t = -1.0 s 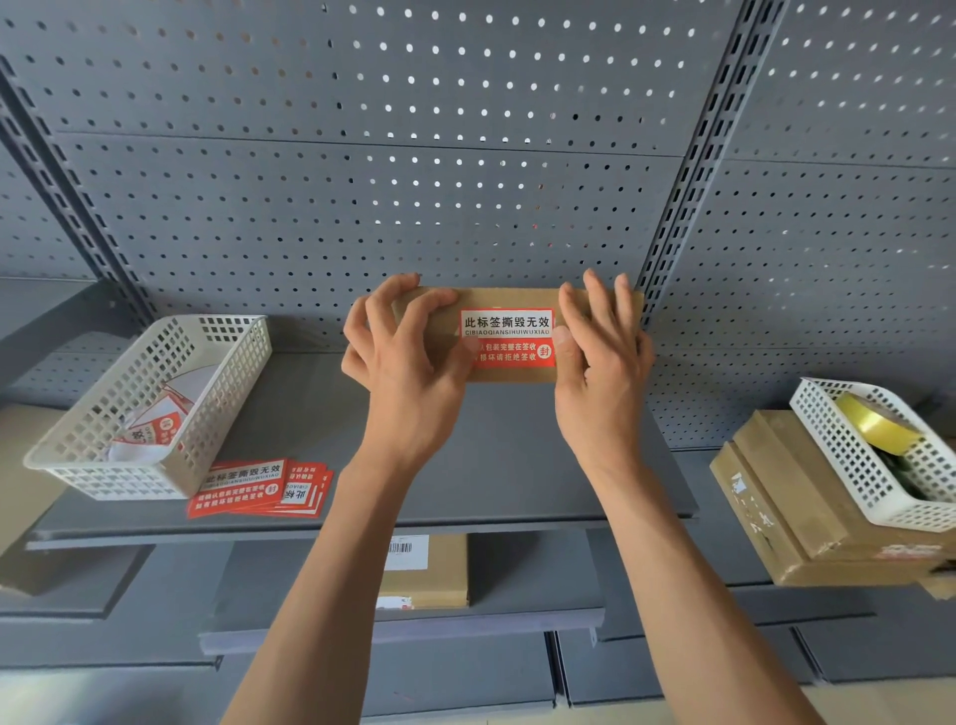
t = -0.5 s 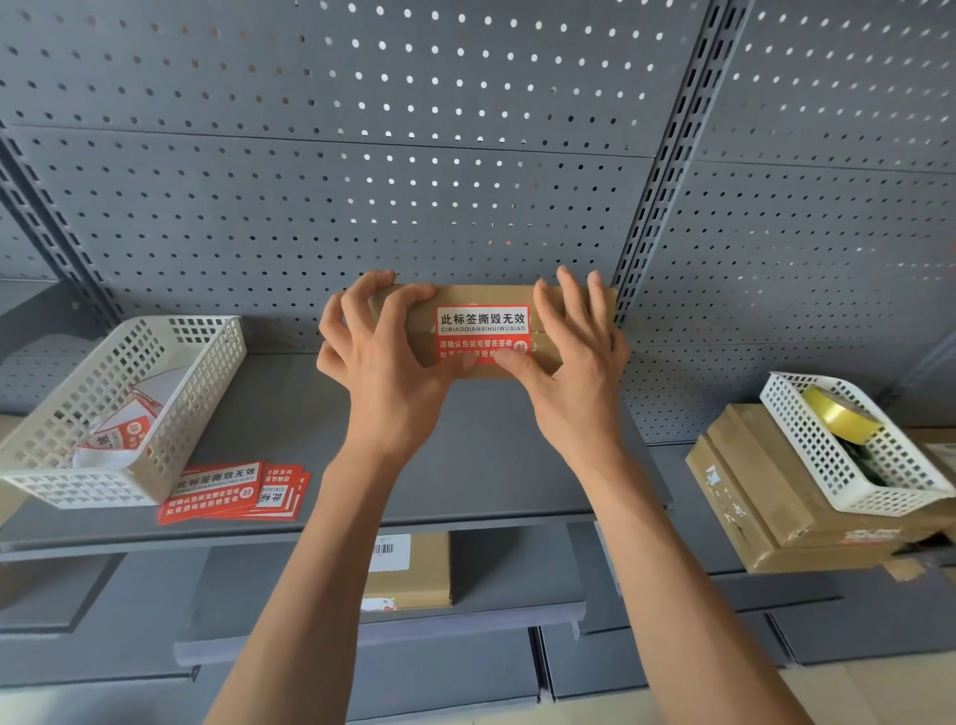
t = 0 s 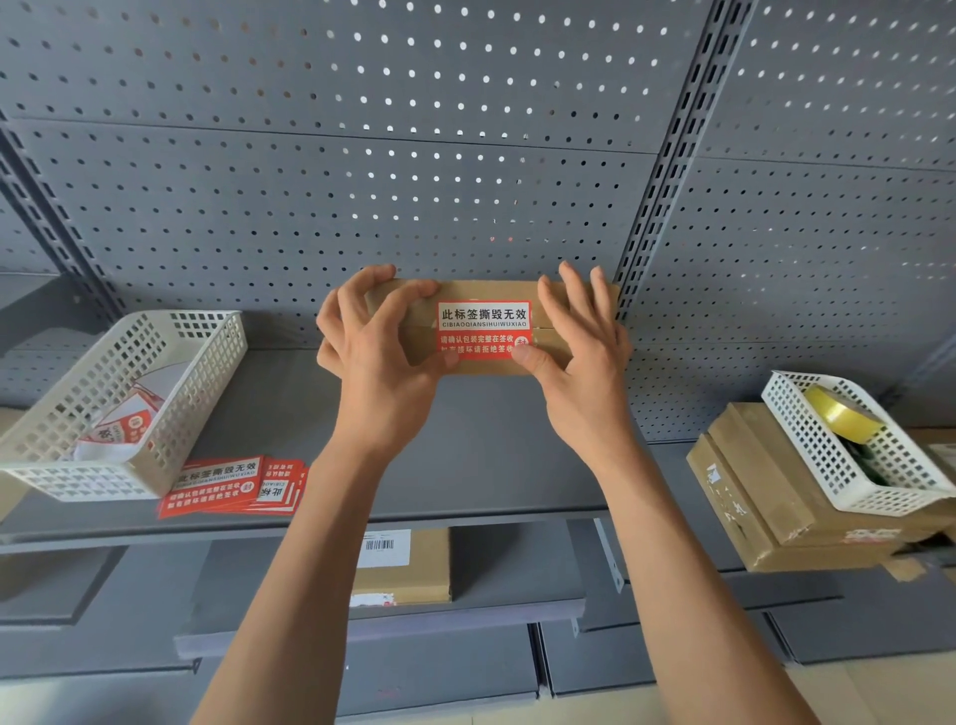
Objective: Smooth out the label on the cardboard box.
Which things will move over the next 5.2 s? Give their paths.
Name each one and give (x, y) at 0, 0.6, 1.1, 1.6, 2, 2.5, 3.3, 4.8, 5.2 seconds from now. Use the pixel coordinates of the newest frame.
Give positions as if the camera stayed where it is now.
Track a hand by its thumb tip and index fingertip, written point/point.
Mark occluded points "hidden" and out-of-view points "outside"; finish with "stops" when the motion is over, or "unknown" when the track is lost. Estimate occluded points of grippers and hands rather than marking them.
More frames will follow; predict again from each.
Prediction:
left hand: (456, 356)/(436, 288) (463, 282)/(430, 297) (453, 282)/(428, 295) (429, 289)/(428, 293) (441, 322)/(432, 293) (439, 358)/(434, 291) (474, 350)/(433, 290) (434, 290)/(426, 299) (436, 310)/(428, 301)
right hand: (518, 344)/(539, 283) (491, 291)/(536, 294) (508, 285)/(537, 291) (535, 290)/(536, 295) (533, 313)/(538, 292) (524, 348)/(540, 288) (503, 352)/(541, 288) (539, 291)/(540, 295) (539, 304)/(541, 299)

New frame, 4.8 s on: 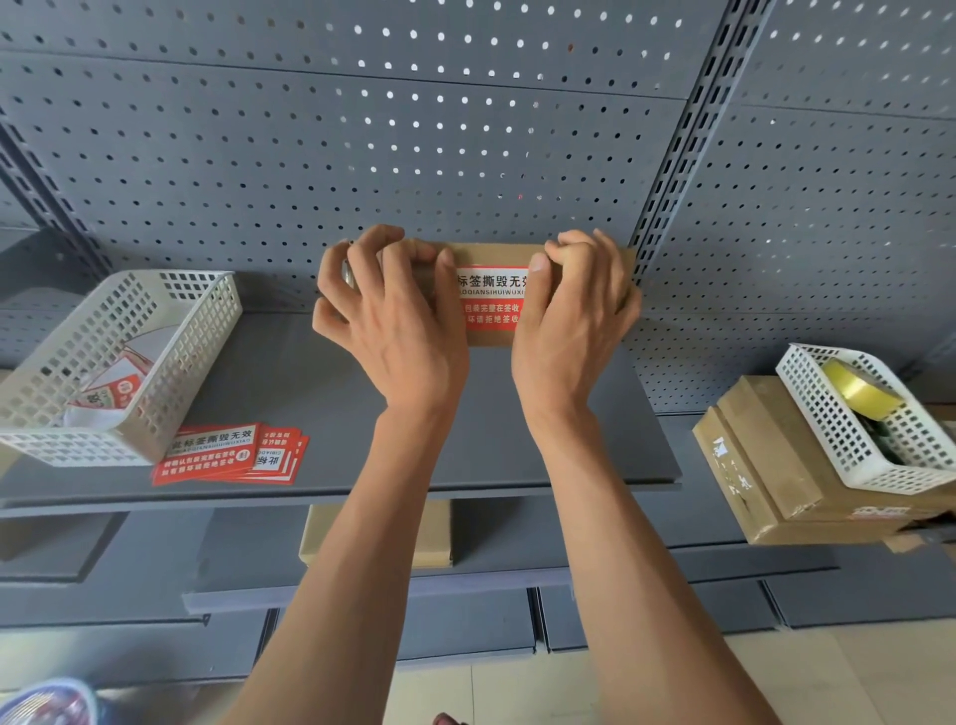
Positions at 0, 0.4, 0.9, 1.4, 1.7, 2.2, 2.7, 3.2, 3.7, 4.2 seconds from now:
cardboard box with red and white label: (485, 293) (485, 298) (483, 308) (484, 310) (481, 311) (482, 309) (484, 306) (483, 309) (477, 334) (467, 357)
left hand: (435, 250)/(427, 261) (437, 272)/(428, 263) (461, 336)/(434, 276) (487, 339)/(437, 276) (440, 334)/(436, 278) (474, 301)/(432, 277) (433, 310)/(436, 267) (423, 317)/(442, 273) (435, 379)/(441, 323) (435, 441)/(431, 400)
right hand: (550, 253)/(551, 258) (549, 268)/(551, 262) (528, 314)/(549, 271) (496, 341)/(550, 273) (550, 320)/(553, 274) (501, 292)/(550, 274) (551, 289)/(556, 270) (576, 298)/(557, 266) (578, 364)/(547, 316) (550, 423)/(528, 392)

